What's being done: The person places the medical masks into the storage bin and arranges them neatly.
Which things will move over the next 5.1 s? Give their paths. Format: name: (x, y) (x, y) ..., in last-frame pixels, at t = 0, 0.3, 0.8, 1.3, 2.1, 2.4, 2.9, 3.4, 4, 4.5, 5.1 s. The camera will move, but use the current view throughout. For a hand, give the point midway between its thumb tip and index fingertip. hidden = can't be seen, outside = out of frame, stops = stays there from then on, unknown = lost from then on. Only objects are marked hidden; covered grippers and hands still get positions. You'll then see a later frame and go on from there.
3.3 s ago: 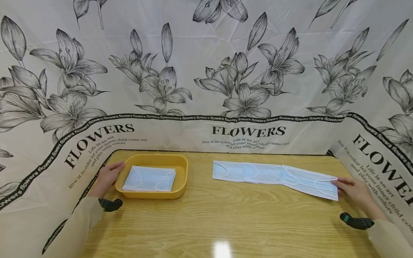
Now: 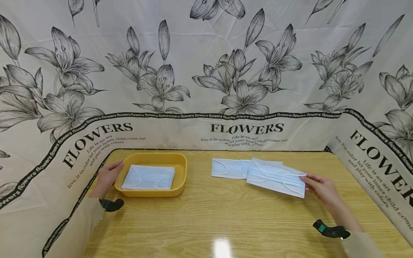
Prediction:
light blue medical mask: (276, 178) (268, 179) (255, 180) (242, 178) (220, 172) (208, 172) (194, 168) (185, 163) (173, 164) (161, 166) (152, 169)
right hand: (306, 177) (298, 176) (283, 174) (270, 171) (248, 168) (236, 166) (224, 163) (215, 159) (202, 158) (190, 160) (180, 160)

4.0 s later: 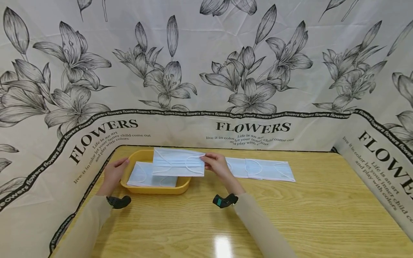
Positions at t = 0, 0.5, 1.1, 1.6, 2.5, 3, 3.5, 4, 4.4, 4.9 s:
light blue medical mask: (179, 162) (167, 164) (158, 167) (154, 167) (152, 172) stops
right hand: (208, 157) (196, 158) (185, 158) (180, 158) (177, 161) stops

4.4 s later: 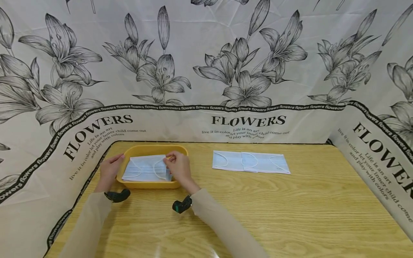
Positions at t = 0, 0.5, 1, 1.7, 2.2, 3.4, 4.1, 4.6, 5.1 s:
right hand: (171, 158) (172, 157) (167, 164) (177, 164) (190, 165) (226, 164) (254, 164) (269, 166) (282, 160)

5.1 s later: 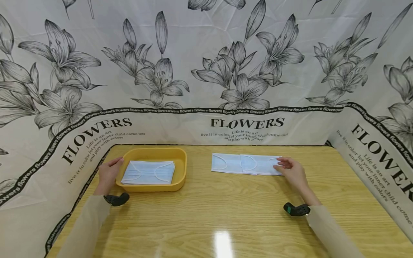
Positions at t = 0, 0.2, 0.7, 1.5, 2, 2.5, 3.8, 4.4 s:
right hand: (281, 162) (285, 161) (287, 159) (287, 161) (287, 161) (289, 160) (295, 161) (288, 160)

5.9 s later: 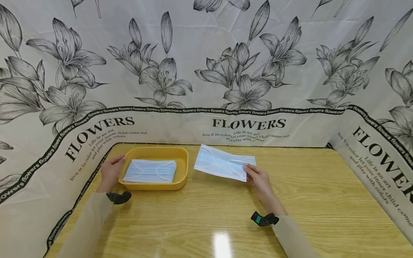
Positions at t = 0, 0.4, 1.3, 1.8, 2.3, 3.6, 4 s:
light blue medical mask: (223, 163) (208, 165) (186, 163) (173, 162) (162, 163) (148, 168) (149, 169)
right hand: (250, 164) (238, 164) (217, 159) (204, 158) (192, 157) (177, 160) (178, 161)

